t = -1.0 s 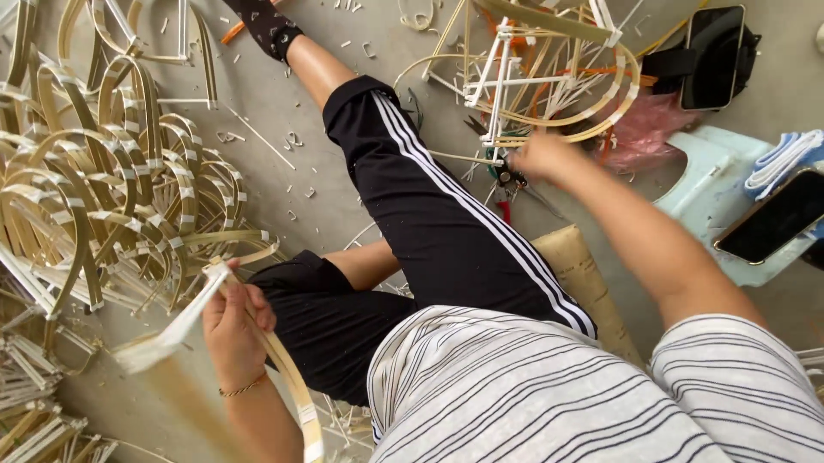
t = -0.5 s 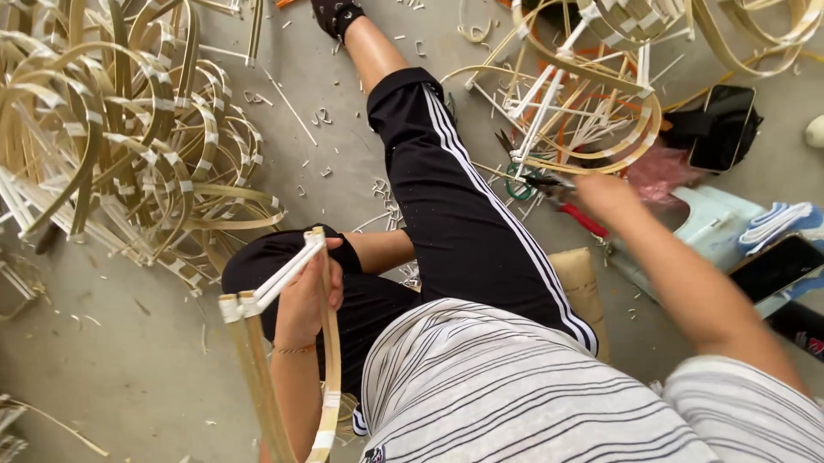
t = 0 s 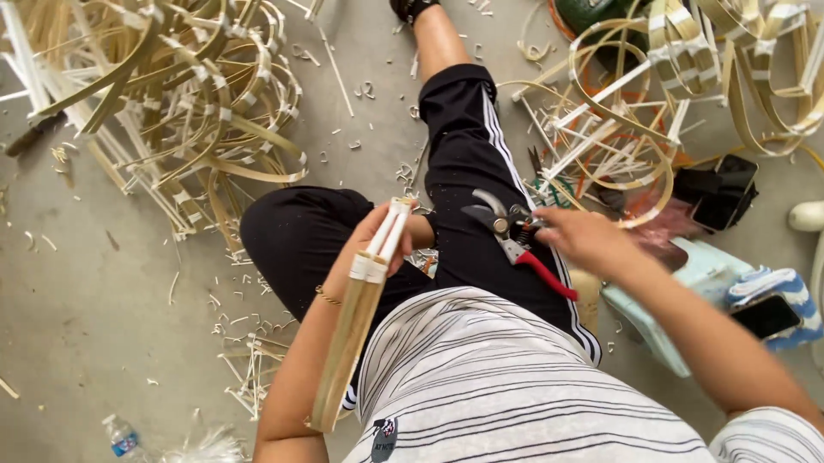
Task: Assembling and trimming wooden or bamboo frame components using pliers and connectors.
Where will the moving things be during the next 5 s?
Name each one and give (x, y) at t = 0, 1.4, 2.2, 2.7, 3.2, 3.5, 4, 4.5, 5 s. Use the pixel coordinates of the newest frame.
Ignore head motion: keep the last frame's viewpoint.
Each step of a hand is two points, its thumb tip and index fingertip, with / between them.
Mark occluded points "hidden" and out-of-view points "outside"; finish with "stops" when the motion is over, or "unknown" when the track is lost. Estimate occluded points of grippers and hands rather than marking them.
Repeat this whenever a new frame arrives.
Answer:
bamboo arch frame with white crossbars: (360, 296) (417, 373) (370, 207) (380, 185) hidden hidden hidden hidden hidden
red-handled pruning shears: (518, 242) (488, 274) (563, 156) hidden hidden hidden hidden hidden hidden
bamboo arch frame with white crossbars: (608, 167) (608, 167) (608, 167) (608, 167) (630, 183) (642, 178) (543, 211) (495, 225) (420, 232)
left hand: (397, 225)/(413, 205) (435, 262)/(450, 253) (288, 143)/(280, 111) (261, 141)/(230, 118) (136, 145)/(111, 137) (340, 200)/(337, 186) (434, 196)/(433, 151) (393, 189)/(372, 159) (337, 169)/(346, 144)
right hand: (546, 241)/(543, 210) (518, 320)/(491, 253) (553, 212)/(561, 171) (566, 220)/(570, 204) (566, 219)/(574, 206) (596, 203)/(598, 190) (628, 203)/(643, 162) (550, 246)/(569, 197) (539, 262)/(544, 227)

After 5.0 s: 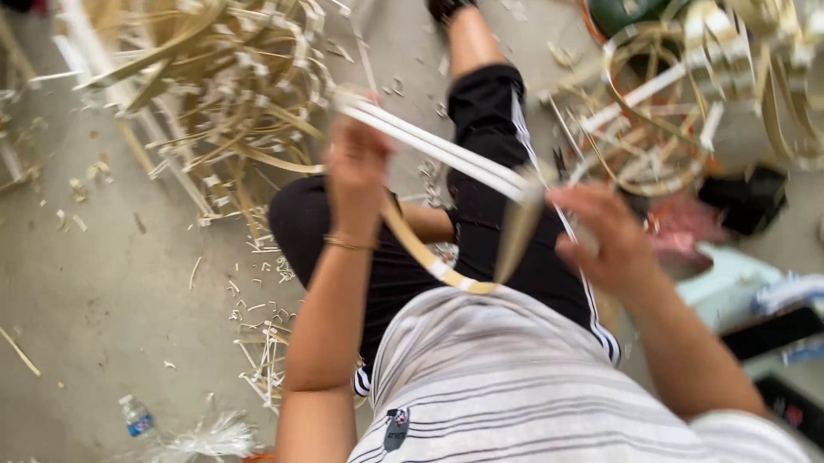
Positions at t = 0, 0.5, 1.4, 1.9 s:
bamboo arch frame with white crossbars: (444, 199) (465, 218) (470, 217) (497, 224)
small white binding strip: hidden (590, 183) (510, 297) (486, 301)
left hand: (368, 126)/(378, 102) (409, 163)/(422, 143) (506, 301)/(495, 286) (497, 298)/(499, 279)
right hand: (565, 232)/(572, 195) (557, 207)/(547, 210) (515, 298)/(539, 319) (509, 287)/(496, 310)

